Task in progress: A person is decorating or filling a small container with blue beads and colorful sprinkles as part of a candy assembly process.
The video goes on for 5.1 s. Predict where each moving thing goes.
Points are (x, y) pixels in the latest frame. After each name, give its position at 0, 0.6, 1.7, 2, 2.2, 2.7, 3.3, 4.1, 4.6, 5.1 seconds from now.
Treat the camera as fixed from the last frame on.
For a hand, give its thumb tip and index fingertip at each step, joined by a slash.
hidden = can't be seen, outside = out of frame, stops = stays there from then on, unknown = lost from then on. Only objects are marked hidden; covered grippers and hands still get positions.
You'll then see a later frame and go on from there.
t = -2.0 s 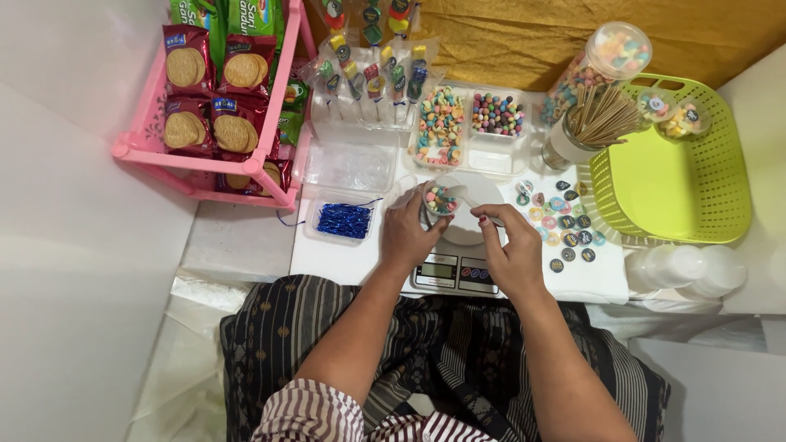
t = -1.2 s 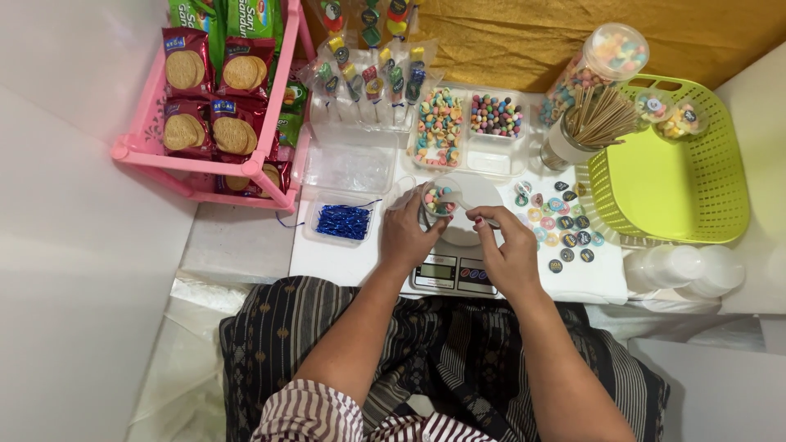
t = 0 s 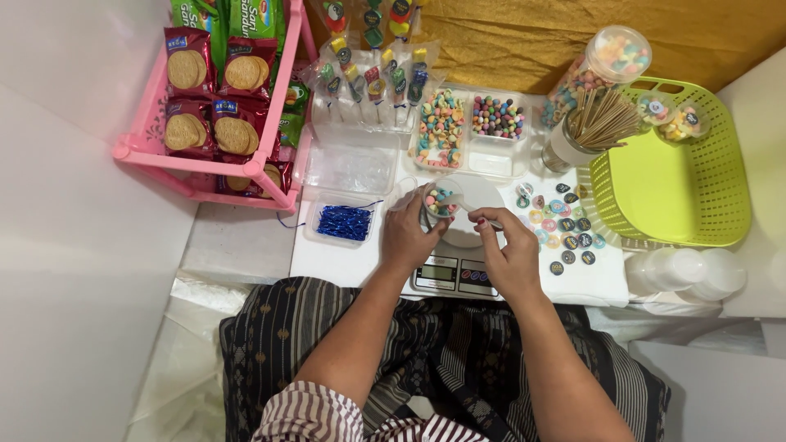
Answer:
metal spoon: (469, 211) (469, 210) (473, 212) (471, 212) (472, 211) (477, 214) (469, 215) (463, 218) (468, 219) (497, 173)
right hand: (484, 219)/(469, 216) (483, 217)/(468, 216) (487, 216)/(472, 217) (483, 218)/(468, 219) (487, 215)/(472, 216) (492, 217)/(477, 219) (484, 219)/(470, 220) (475, 223)/(462, 220) (480, 223)/(466, 225) (515, 173)/(504, 175)

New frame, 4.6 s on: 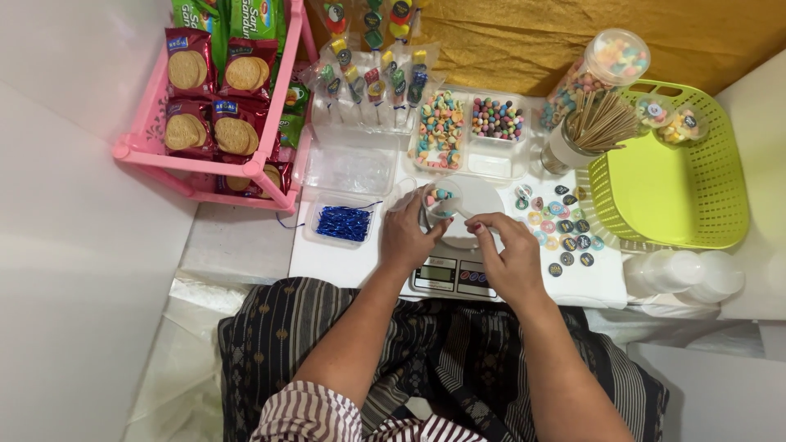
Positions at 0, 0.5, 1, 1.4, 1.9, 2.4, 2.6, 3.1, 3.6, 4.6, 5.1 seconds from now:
metal spoon: (468, 219) (496, 173) (471, 129) (456, 147) (458, 125) (481, 141) (468, 142) (468, 141) (468, 146) (473, 145) (483, 187)
right hand: (480, 222)/(466, 225) (514, 173)/(504, 175) (477, 133)/(468, 123) (465, 161)/(455, 147) (467, 136)/(459, 119) (484, 148)/(478, 138) (474, 147)/(468, 140) (485, 142)/(471, 137) (480, 149)/(468, 145) (502, 153)/(491, 143) (515, 194)/(502, 181)

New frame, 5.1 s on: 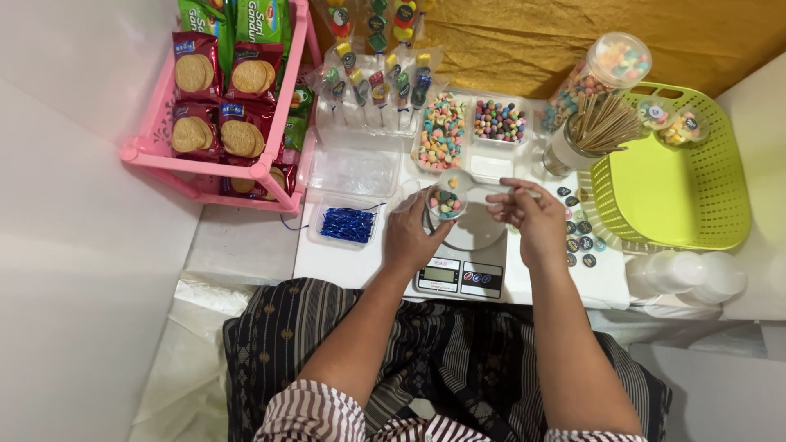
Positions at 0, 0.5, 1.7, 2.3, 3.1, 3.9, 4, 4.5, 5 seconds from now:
metal spoon: (486, 187) (475, 214) (469, 144) (482, 146) (489, 175) (475, 220) stops
right hand: (518, 193)/(505, 180) (491, 220)/(475, 214) (480, 143)/(468, 142) (506, 152)/(495, 142) (518, 182)/(506, 172) (486, 227)/(474, 223) stops

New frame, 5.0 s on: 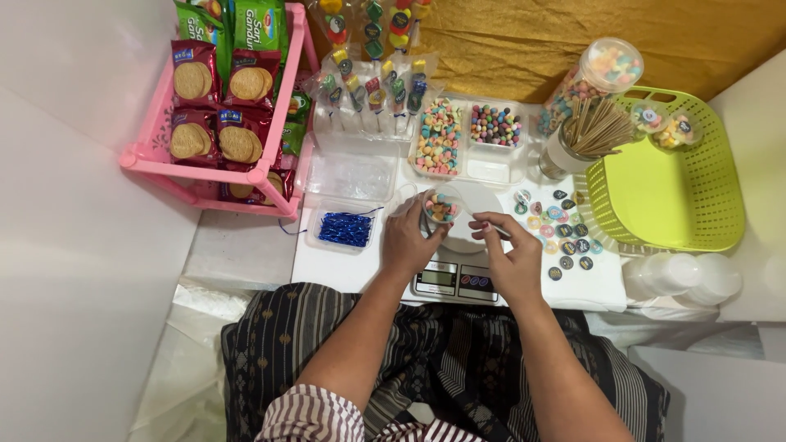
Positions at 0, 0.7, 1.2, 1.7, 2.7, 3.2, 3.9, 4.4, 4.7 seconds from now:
metal spoon: (473, 215) (469, 220) (474, 215) (474, 217) (474, 215) (472, 220) (487, 211) (465, 122) (451, 135)
right hand: (485, 225)/(471, 218) (486, 227)/(471, 224) (488, 224)/(474, 216) (488, 224)/(474, 221) (488, 221)/(473, 215) (487, 225)/(473, 225) (512, 217)/(496, 214) (472, 138)/(464, 118) (460, 147)/(450, 132)

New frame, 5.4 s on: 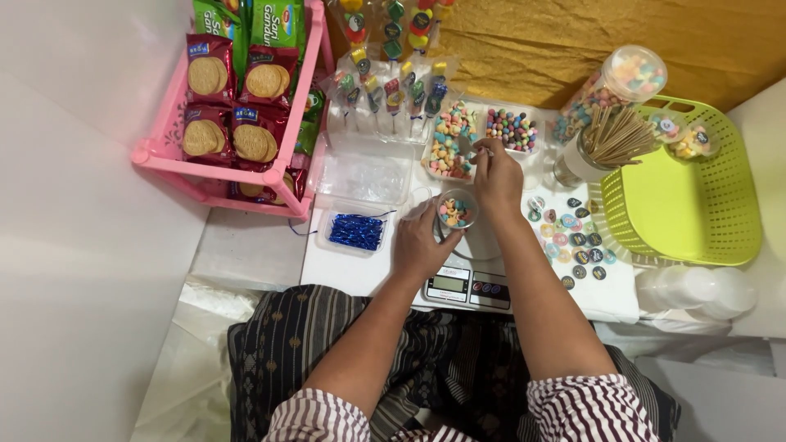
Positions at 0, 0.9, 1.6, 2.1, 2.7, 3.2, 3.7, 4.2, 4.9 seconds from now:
metal spoon: (476, 150) (485, 147) (484, 148) (487, 149) (508, 174) (493, 216) (481, 226) (484, 228) (492, 225)
right hand: (484, 152)/(477, 150) (503, 150)/(492, 144) (493, 146)/(480, 141) (506, 153)/(494, 144) (534, 183)/(523, 172) (512, 221)/(500, 213) (492, 231)/(478, 225) (495, 232)/(482, 227) (507, 231)/(492, 229)

